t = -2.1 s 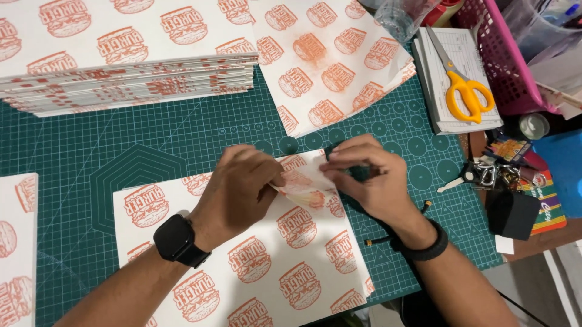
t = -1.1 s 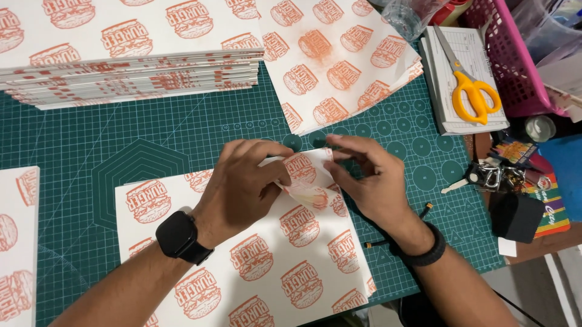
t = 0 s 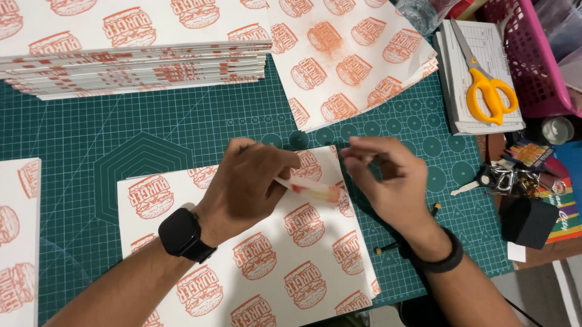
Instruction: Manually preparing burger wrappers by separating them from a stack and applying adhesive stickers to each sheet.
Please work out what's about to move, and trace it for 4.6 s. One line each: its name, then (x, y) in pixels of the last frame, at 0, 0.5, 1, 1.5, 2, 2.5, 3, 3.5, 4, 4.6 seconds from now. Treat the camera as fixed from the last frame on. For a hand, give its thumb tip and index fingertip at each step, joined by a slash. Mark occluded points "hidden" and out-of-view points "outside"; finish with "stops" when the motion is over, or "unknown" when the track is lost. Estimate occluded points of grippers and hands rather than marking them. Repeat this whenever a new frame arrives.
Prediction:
left hand: (284, 173)/(284, 178) (286, 175)/(289, 178) (285, 175)/(289, 180) (287, 176)/(292, 176) (287, 174)/(295, 170) (286, 172)/(287, 174) (285, 174)/(293, 172) (281, 175)/(290, 172) (281, 178)/(290, 179) (281, 175)/(290, 177)
right hand: (343, 162)/(346, 139) (328, 179)/(330, 152) (333, 165)/(330, 140) (335, 164)/(333, 137) (333, 166)/(336, 138) (337, 163)/(336, 135) (336, 167)/(335, 135) (336, 168)/(334, 136) (331, 172)/(333, 151) (341, 169)/(341, 152)

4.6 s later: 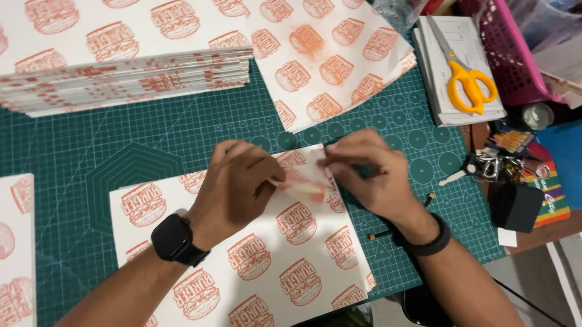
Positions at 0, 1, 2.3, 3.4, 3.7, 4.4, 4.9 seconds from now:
right hand: (326, 166)/(325, 150) (322, 167)/(315, 145) (324, 162)/(328, 130) (322, 162)/(324, 134) (318, 167)/(318, 143) (324, 163)/(323, 134) (326, 160)/(326, 132)

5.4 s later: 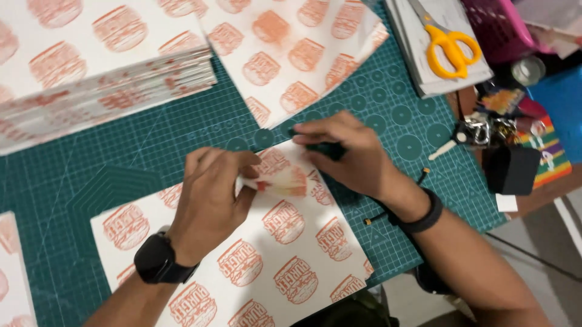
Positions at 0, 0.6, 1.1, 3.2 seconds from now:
sheaf of burger-print wrappers: (238, 254) (246, 257) (244, 265) (9, 236)
left hand: (249, 182)/(257, 178) (248, 179)/(258, 183) (265, 180)/(251, 163) outside
right hand: (300, 155)/(296, 130) (307, 145)/(298, 138) (302, 202)/(296, 127) outside

